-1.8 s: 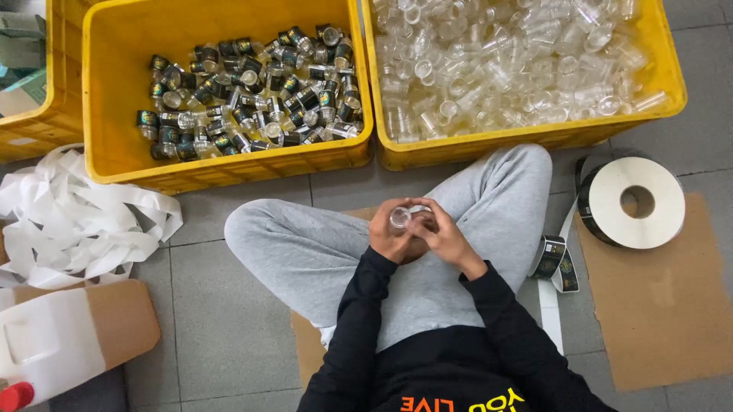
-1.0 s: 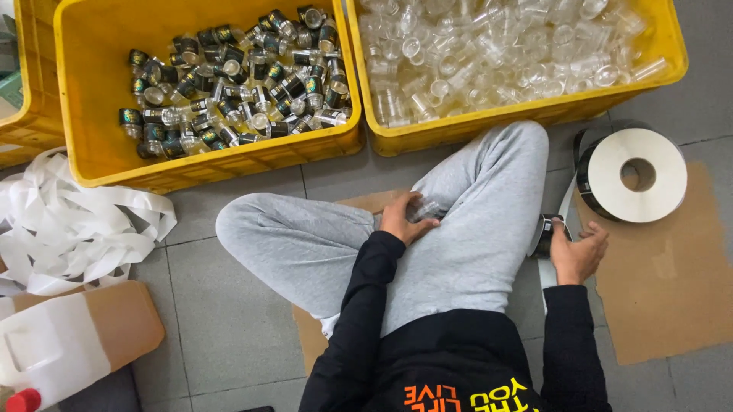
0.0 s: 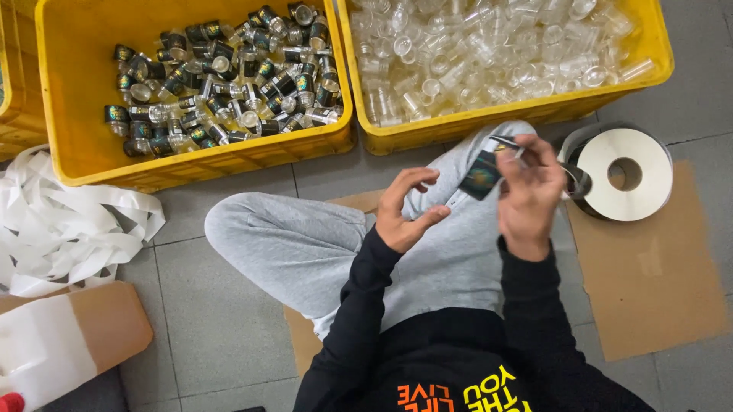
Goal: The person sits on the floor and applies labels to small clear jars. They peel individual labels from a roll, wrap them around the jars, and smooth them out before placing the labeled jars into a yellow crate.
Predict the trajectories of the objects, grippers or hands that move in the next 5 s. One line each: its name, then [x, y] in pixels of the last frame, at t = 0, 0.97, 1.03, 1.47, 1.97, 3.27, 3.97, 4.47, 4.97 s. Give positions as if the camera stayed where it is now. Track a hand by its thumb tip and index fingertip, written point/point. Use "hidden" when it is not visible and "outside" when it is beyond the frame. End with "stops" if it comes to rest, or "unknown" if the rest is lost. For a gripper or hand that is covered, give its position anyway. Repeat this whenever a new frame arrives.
strip of labels on white backing: [490, 169] [507, 175] [513, 171] [554, 145] [617, 133] [438, 190] [437, 188] [449, 163] [453, 153]
black printed label: hidden hidden hidden hidden hidden [359, 191] [396, 192] [410, 195] [409, 194]
left hand: [450, 208]/[438, 174] [465, 233]/[460, 211] [468, 236]/[460, 216] [463, 235]/[457, 229] [468, 261]/[462, 252] [343, 187]/[354, 170] [389, 196]/[397, 180] [378, 193]/[387, 189] [390, 196]/[400, 195]
right hand: [499, 153]/[517, 141] [553, 150]/[593, 142] [562, 147]/[602, 141] [597, 126]/[656, 116] outside [479, 205]/[467, 160] [412, 200]/[416, 188] [428, 173]/[440, 151] [393, 209]/[409, 191]

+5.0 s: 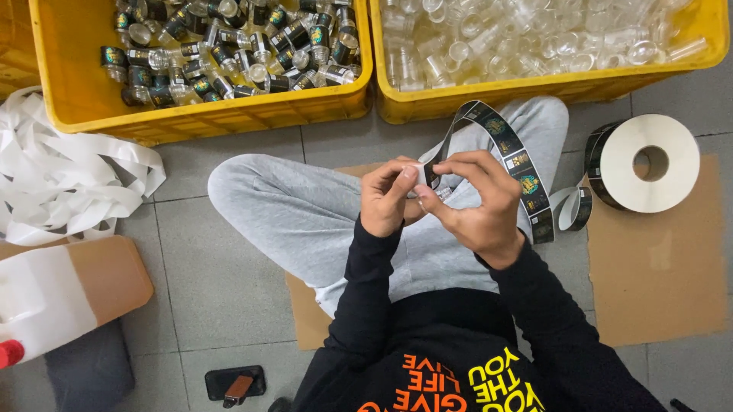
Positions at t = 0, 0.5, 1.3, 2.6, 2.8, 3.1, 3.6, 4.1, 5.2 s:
strip of labels on white backing: [495, 128] [502, 127] [503, 126] [522, 152] [509, 149] [525, 148] [535, 201] [532, 184] [532, 184]
black printed label: [433, 169] [439, 174] [443, 176] [589, 132] [698, 107] [705, 115] [553, 147] [497, 164] [464, 194]
left hand: [410, 170]/[421, 169] [423, 178]/[433, 176] [430, 183]/[436, 177] [406, 163]/[406, 168] [408, 156]/[410, 163] [488, 182]/[491, 179] [566, 270]/[578, 252] [495, 208]/[512, 199] [471, 219]/[456, 177]
right hand: [415, 186]/[435, 168] [431, 191]/[441, 176] [434, 189]/[442, 181] [659, 131]/[664, 119] outside outside [637, 171]/[634, 157] [510, 174]/[512, 163] [469, 166]/[475, 177]

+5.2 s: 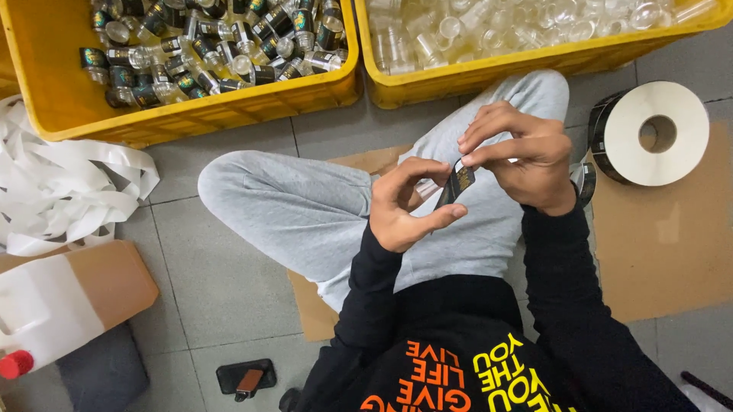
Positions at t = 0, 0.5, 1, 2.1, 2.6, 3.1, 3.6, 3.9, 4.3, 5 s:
small clear jar: [426, 190] [426, 190] [429, 181] [425, 156] [430, 167] [437, 174] [444, 179] stops
black printed label: [457, 183] [405, 181] [405, 165] [398, 185] [400, 192] [388, 200] [403, 195] [406, 193] [404, 189] [407, 186]
left hand: [465, 208]/[448, 165] [423, 196]/[408, 163] [419, 185]/[395, 155] [421, 207]/[396, 173] [420, 216]/[399, 180] [410, 216]/[402, 192] [418, 207]/[419, 191] [417, 204]/[422, 189] [415, 199]/[420, 184] [416, 194]/[423, 178]
right hand: [461, 154]/[468, 165] [435, 152]/[447, 131] [415, 192]/[429, 166] [433, 135]/[437, 126] [437, 142]/[431, 129] [444, 149]/[425, 134] [456, 152]/[438, 151] [465, 151]/[439, 149] [466, 167]/[442, 147] [454, 178]/[438, 152]

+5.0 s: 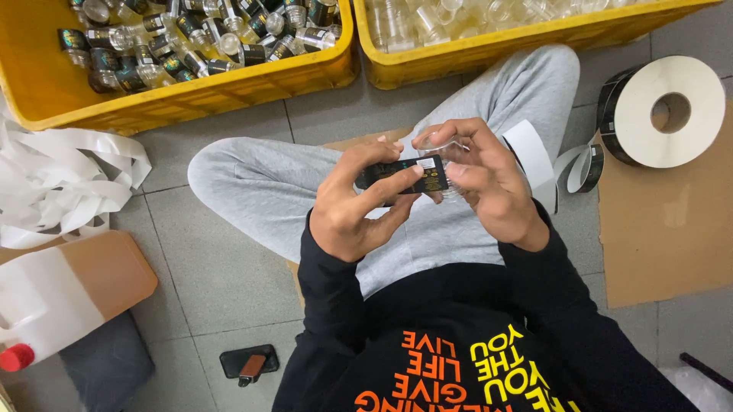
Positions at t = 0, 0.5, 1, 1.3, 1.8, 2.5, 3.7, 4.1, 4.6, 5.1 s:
black printed label: [403, 177] [403, 176] [404, 177] [404, 177] [404, 177] [413, 177] [411, 184] [415, 183] [419, 183] [430, 181]
left hand: [413, 186]/[421, 170] [413, 185]/[420, 170] [414, 185]/[421, 169] [412, 185]/[421, 169] [414, 185]/[421, 169] [422, 187]/[419, 160] [409, 180]/[400, 156] [414, 177]/[406, 152] [417, 177]/[407, 152] [423, 179]/[412, 155]
right hand: [453, 169]/[437, 140] [442, 172]/[432, 142] [444, 167]/[435, 139] [443, 168]/[436, 140] [441, 166]/[436, 140] [445, 163]/[429, 129] [442, 170]/[421, 128] [440, 183]/[432, 146] [440, 169]/[423, 140] [424, 195]/[418, 134]

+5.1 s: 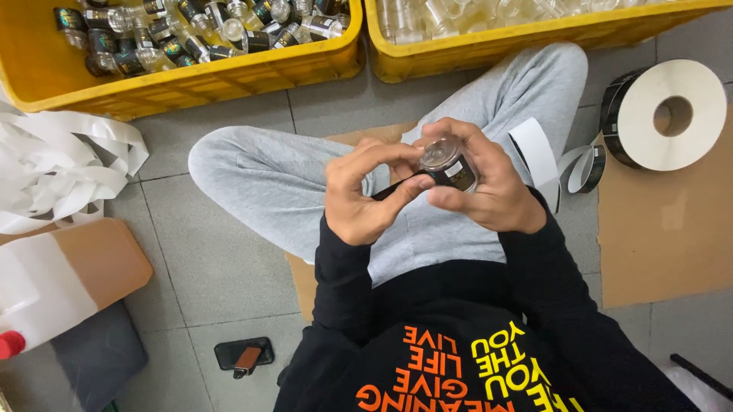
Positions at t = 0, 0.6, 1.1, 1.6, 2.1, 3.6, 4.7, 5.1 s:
small clear jar: [447, 165] [441, 160] [434, 156] stops
black printed label: [438, 177] [435, 173] [429, 170] [433, 163] [437, 162] [440, 154] stops
left hand: [431, 175]/[420, 150] [436, 174]/[425, 151] [436, 170]/[424, 147] [429, 167]/[407, 132] [430, 168]/[408, 135] [431, 167]/[411, 137] [429, 166]/[405, 129] [431, 170]/[406, 131]
right hand: [431, 192]/[426, 130] [466, 152]/[426, 107] [446, 149]/[421, 112] [459, 140]/[432, 107] [460, 140]/[431, 112] [436, 160]/[424, 113] [454, 128]/[417, 104] [432, 158]/[412, 120]

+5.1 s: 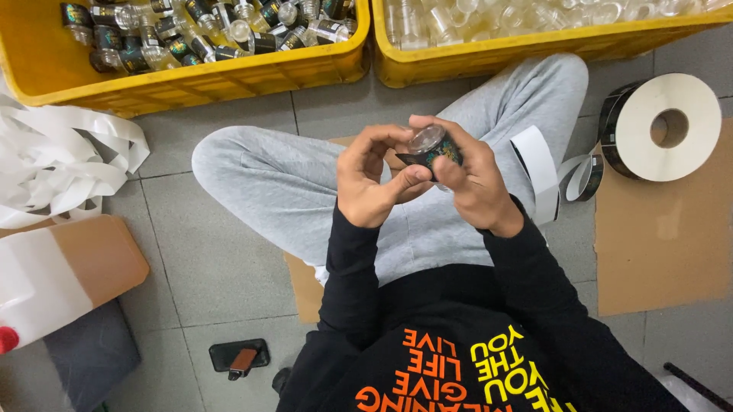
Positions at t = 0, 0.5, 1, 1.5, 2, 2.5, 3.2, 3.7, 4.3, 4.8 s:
small clear jar: [436, 153] [432, 158] [431, 163] [426, 155] [424, 155] [427, 154] [429, 152] [430, 147] [420, 158] [420, 166]
black printed label: [440, 157] [433, 166] [434, 173] [428, 168] [428, 164] [427, 162] [428, 155] [428, 150] [423, 170] [424, 176]
left hand: [434, 172]/[410, 133] [433, 176]/[411, 137] [434, 194]/[412, 133] [431, 183]/[407, 133] [424, 170]/[405, 130] [415, 155]/[408, 129] [433, 172]/[411, 123] [439, 180]/[413, 119] [424, 182]/[405, 124] [400, 174]/[407, 124]
right hand: [436, 160]/[416, 122] [439, 146]/[411, 118] [463, 151]/[413, 105] [434, 160]/[421, 128] [424, 170]/[421, 127] [432, 152]/[423, 122] [435, 143]/[422, 136] [433, 149]/[429, 120] [424, 159]/[424, 129] [448, 146]/[433, 129]

